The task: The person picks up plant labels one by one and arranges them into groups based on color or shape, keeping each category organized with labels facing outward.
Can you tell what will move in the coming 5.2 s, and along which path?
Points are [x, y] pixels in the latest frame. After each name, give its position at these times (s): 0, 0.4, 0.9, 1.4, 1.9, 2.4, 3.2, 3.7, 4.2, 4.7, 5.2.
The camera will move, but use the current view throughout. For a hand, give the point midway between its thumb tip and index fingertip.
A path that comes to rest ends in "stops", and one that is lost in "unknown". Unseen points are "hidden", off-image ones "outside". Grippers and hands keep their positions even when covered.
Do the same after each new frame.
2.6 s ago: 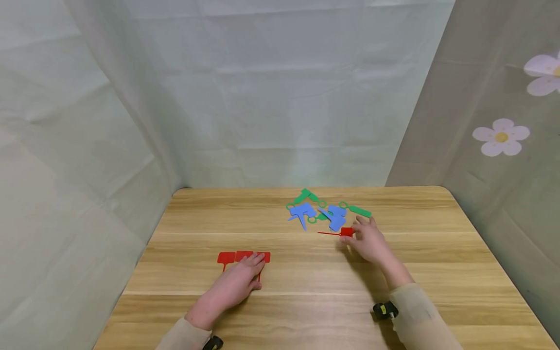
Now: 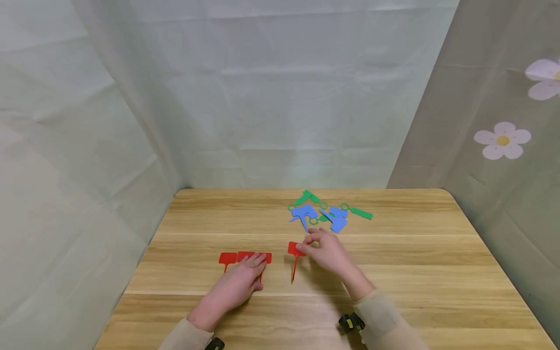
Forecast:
red T-shaped plant label: [297, 252] [288, 254] [283, 256] [281, 259] stops
right hand: [290, 249] [283, 251] [277, 253] [275, 256] [273, 257] [274, 258] [275, 255] [276, 252] [279, 250] [287, 247] [293, 246]

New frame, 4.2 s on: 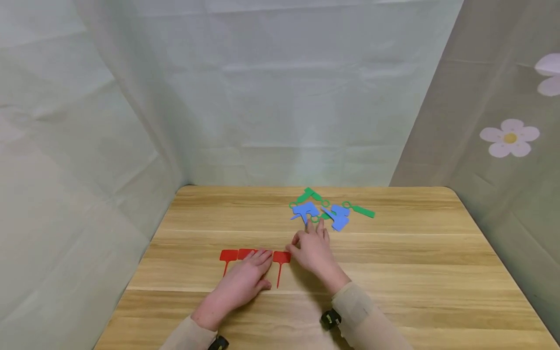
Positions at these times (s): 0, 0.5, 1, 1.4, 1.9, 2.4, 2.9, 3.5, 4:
right hand: [280, 248] [288, 245] [294, 245] [295, 243] [300, 237] [304, 236] stops

